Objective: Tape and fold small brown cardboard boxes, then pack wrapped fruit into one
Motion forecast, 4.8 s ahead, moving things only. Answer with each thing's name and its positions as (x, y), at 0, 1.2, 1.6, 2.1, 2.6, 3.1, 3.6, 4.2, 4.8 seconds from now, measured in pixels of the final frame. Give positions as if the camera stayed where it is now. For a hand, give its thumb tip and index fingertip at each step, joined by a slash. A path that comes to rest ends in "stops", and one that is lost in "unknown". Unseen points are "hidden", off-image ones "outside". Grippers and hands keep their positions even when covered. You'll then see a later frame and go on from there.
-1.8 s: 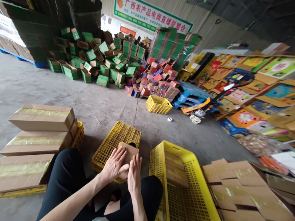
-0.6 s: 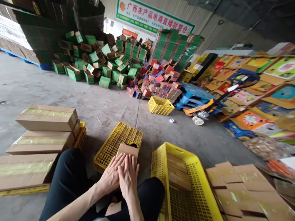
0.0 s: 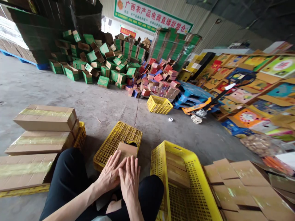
small taped brown cardboard box: (126, 156) (116, 160) (118, 162) (118, 162) (119, 162) (121, 161) (123, 159) stops
left hand: (123, 173)/(126, 156) (124, 171)/(122, 153) (124, 173)/(127, 159) (117, 166)/(121, 156) (112, 162)/(115, 155) unknown
right hand: (121, 169)/(128, 157) (127, 166)/(125, 168) (125, 164)/(131, 155) (125, 161)/(131, 153) (126, 159)/(130, 150) (135, 164)/(139, 156) (135, 162)/(138, 157) (119, 161)/(121, 153) (119, 161)/(117, 156)

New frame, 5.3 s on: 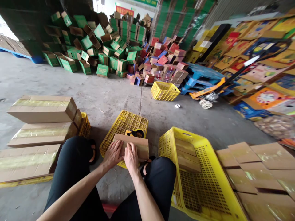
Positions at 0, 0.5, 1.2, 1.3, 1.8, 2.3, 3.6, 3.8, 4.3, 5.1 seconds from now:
left hand: (124, 154)/(124, 142) (125, 154)/(124, 140) (123, 155)/(124, 142) (123, 154)/(124, 142) (124, 155)/(122, 140) (125, 160)/(124, 146) (124, 167)/(127, 155) (125, 165)/(127, 151) (122, 151)/(124, 143) (123, 149)/(125, 141)
right hand: (127, 148)/(126, 142) (127, 146)/(126, 140) (123, 148)/(123, 141) (125, 148)/(124, 141) (140, 149)/(143, 144) (131, 153)/(136, 145) (125, 158)/(126, 150) (124, 156)/(126, 149) (123, 150)/(124, 144) (126, 147)/(128, 142)

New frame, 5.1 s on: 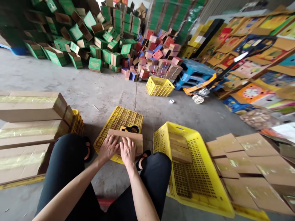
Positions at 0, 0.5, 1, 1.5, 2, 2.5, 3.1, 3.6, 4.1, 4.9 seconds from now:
small taped brown cardboard box: (124, 142) (124, 142) (124, 143) (124, 143) (125, 143) (125, 143) (120, 141) (116, 140) (129, 145) (130, 145)
left hand: (118, 145)/(120, 137) (118, 145)/(119, 137) (118, 146)/(118, 137) (119, 147)/(118, 138) (119, 150)/(119, 139) (111, 144)/(106, 135) (107, 144)/(105, 133) (119, 145)/(122, 133) (138, 156)/(140, 143) (120, 153)/(126, 146)
right hand: (121, 142)/(123, 138) (138, 143)/(138, 140) (138, 145)/(138, 140) (132, 148)/(133, 143) (126, 145)/(128, 138) (135, 143)/(140, 138) (130, 141)/(133, 137) (132, 142)/(129, 137) (145, 146)/(139, 138) (140, 148)/(137, 142)

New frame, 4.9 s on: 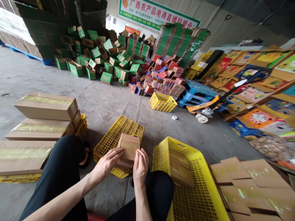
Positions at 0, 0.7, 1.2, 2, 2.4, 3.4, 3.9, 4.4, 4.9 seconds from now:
left hand: (118, 158)/(125, 152) (122, 161)/(126, 152) (124, 158)/(130, 143) (127, 159)/(126, 142) (122, 155)/(126, 142) (128, 160)/(126, 143) stops
right hand: (137, 156)/(135, 150) (131, 148)/(130, 142) (129, 148)/(130, 141) (131, 148)/(130, 146) (125, 150)/(123, 145) (143, 160)/(139, 154) (141, 159)/(138, 152) (141, 155)/(137, 148) (133, 151)/(131, 143)

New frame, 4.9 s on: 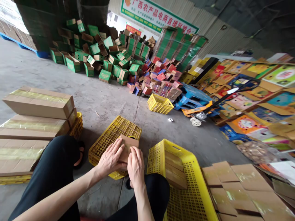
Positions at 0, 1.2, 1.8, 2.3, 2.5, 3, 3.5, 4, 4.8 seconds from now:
small taped brown cardboard box: (127, 152) (127, 151) (127, 151) (128, 152) (127, 152) (127, 156) (110, 150) (109, 153) (113, 151)
left hand: (126, 162)/(125, 145) (119, 160)/(125, 148) (118, 159)/(124, 148) (117, 160)/(123, 146) (120, 160)/(121, 143) (118, 175)/(116, 154) (120, 169)/(120, 148) (115, 176)/(122, 157) (99, 158)/(101, 143)
right hand: (131, 154)/(129, 146) (125, 158)/(124, 150) (126, 156)/(124, 149) (124, 152)/(125, 143) (129, 152)/(134, 144) (140, 156)/(141, 149) (131, 159)/(134, 152) (128, 161)/(129, 156) (117, 160)/(123, 153)

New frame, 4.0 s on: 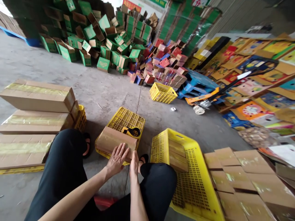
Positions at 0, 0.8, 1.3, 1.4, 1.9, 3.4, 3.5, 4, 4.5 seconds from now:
left hand: (123, 165)/(129, 148) (107, 149)/(107, 135) (107, 152)/(108, 137) (108, 152)/(108, 137) (108, 152)/(108, 137) (114, 150)/(107, 134) (114, 148)/(107, 132) stops
right hand: (135, 152)/(135, 146) (124, 151)/(130, 145) (120, 150)/(127, 143) (119, 149)/(126, 143) (115, 146)/(121, 140) (136, 146)/(136, 140) (137, 147)/(136, 141) (134, 151)/(135, 146) (132, 153)/(130, 148)

